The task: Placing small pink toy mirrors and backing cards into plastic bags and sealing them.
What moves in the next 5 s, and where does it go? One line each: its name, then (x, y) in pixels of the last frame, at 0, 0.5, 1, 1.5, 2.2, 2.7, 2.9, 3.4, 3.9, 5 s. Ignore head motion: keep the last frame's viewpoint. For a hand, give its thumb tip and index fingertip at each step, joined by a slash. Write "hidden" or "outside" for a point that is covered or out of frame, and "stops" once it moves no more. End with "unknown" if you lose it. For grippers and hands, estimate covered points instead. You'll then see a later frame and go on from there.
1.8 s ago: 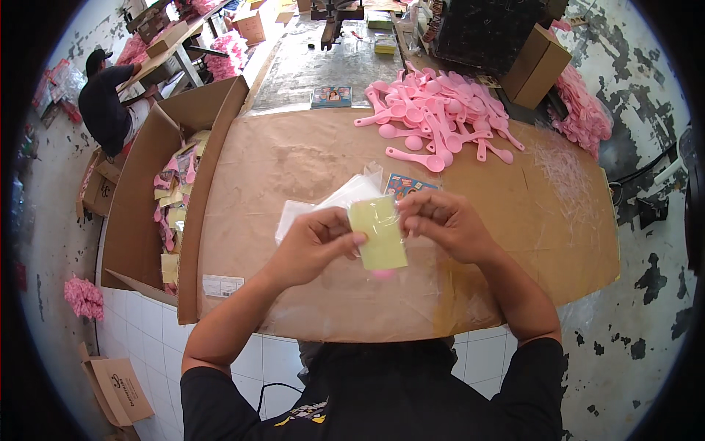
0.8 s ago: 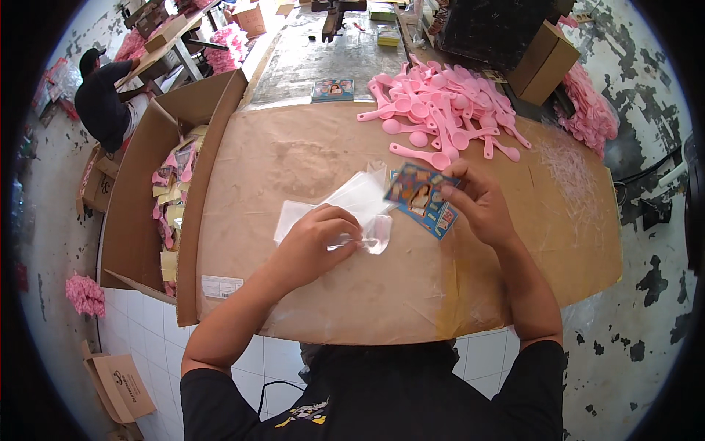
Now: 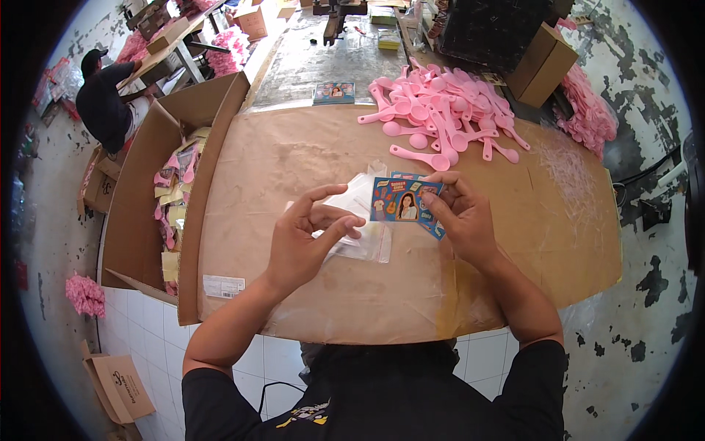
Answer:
clear plastic bag: (350, 230) (365, 243) (365, 257) (359, 237) (363, 253) (360, 258) (360, 258) (386, 243) (367, 233) (367, 263)
blue printed card with yellow back: (404, 201) (389, 242) (362, 260) (352, 243) (358, 259) (359, 264) (359, 271) (381, 253) (366, 250) (366, 276)
pink toy mirror: (422, 157) (422, 157) (422, 157) (416, 158) (379, 195) (352, 269) (351, 274) (381, 262) (363, 233) hidden
left hand: (349, 219)/(342, 186) (364, 239)/(359, 195) (369, 246)/(370, 206) (359, 227)/(364, 199) (363, 229)/(369, 207) (364, 229)/(373, 211) (363, 232)/(375, 213) (362, 236)/(370, 196) (370, 240)/(377, 210) (375, 251)/(368, 193)
right hand: (426, 195)/(423, 180) (405, 232)/(400, 220) (395, 247)/(392, 236) (418, 155)/(411, 142) (384, 190)/(387, 143) (389, 199)/(365, 179) (403, 235)/(382, 224) (399, 242)/(395, 235) (396, 216)/(392, 203) (383, 214)/(380, 196)

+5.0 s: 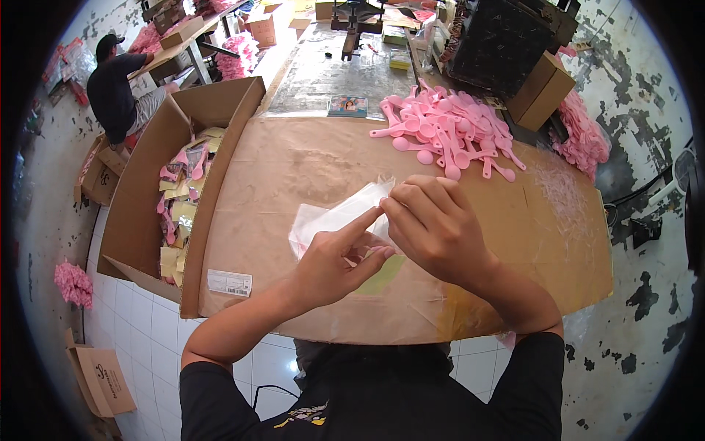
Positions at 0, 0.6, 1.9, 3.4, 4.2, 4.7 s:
clear plastic bag: (379, 262) (373, 241) (384, 244) (384, 242) (171, 137) (182, 181)
blue printed card with yellow back: (379, 273) (372, 250) (384, 250) (384, 244) (171, 141) (182, 181)
pink toy mirror: hidden hidden (386, 224) (389, 268) hidden hidden
left hand: (385, 253)/(382, 199) (366, 222)/(374, 205) (367, 224)/(376, 216) (361, 224)/(371, 211) (264, 161)/(264, 136) (361, 262)/(369, 249)
right hand: (397, 218)/(396, 200) (564, 199)/(564, 206) (402, 221)/(395, 214) (404, 235)/(394, 213) (438, 186)/(435, 175) (426, 210)/(430, 185)

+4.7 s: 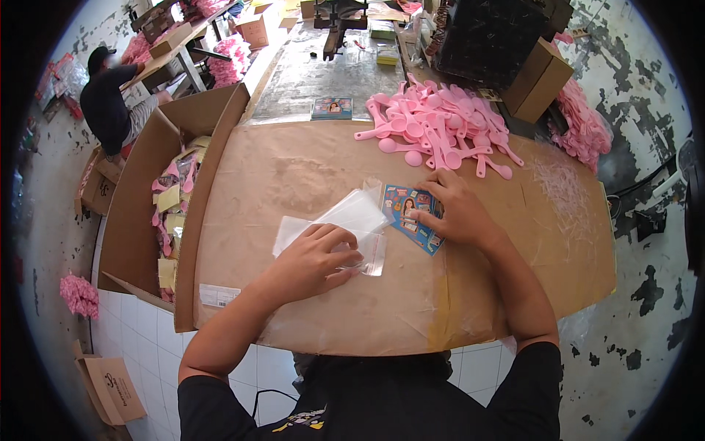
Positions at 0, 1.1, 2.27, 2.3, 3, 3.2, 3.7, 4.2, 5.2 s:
blue printed card with yellow back: (408, 205) (398, 203) (387, 215) (387, 215) (380, 227) (377, 232) (381, 248) (382, 227) (352, 247)
left hand: (349, 272)/(357, 258) (340, 227)/(331, 208) (352, 245)/(343, 215) (352, 245)/(343, 214) (354, 250)/(350, 215) (354, 249)/(351, 221) (354, 254)/(356, 228) (354, 249)/(351, 226) (357, 253)/(352, 220)
right hand: (417, 214)/(421, 187) (410, 203)/(410, 191) (405, 207)/(400, 191) (406, 206)/(401, 190) (405, 216)/(398, 205) (400, 223)/(392, 213) (400, 239)/(384, 229) (402, 218)/(396, 201) (379, 250)/(380, 225)

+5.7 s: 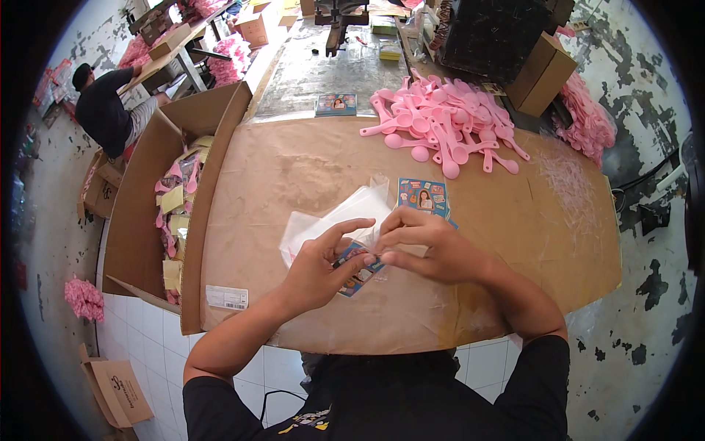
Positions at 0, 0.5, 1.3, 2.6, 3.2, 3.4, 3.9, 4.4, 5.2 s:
clear plastic bag: (357, 266) (353, 250) (360, 263) (388, 258) (379, 270) (376, 278) (368, 273) (372, 260) (374, 256)
blue printed card with yellow back: (355, 269) (349, 255) (357, 267) (386, 265) (380, 284) (377, 291) (369, 284) (373, 268) (374, 262)
pink toy mirror: hidden (463, 132) (386, 191) (383, 263) (377, 253) (377, 263) (367, 257) (365, 237) (368, 233)
left hand: (369, 255)/(370, 221) (352, 232)/(358, 212) (366, 248)/(371, 228) (367, 265)/(377, 212) (366, 241)/(374, 209) (368, 249)/(370, 215) (360, 248)/(366, 220) (356, 231)/(367, 224) (352, 230)/(363, 220)
right hand: (391, 252)/(385, 243) (459, 150)/(457, 132) (386, 193)/(386, 141) (414, 233)/(405, 225) (394, 208)/(392, 193) (380, 230)/(376, 217) (474, 196)/(474, 195) (596, 203)/(599, 183) (387, 227)/(381, 220)

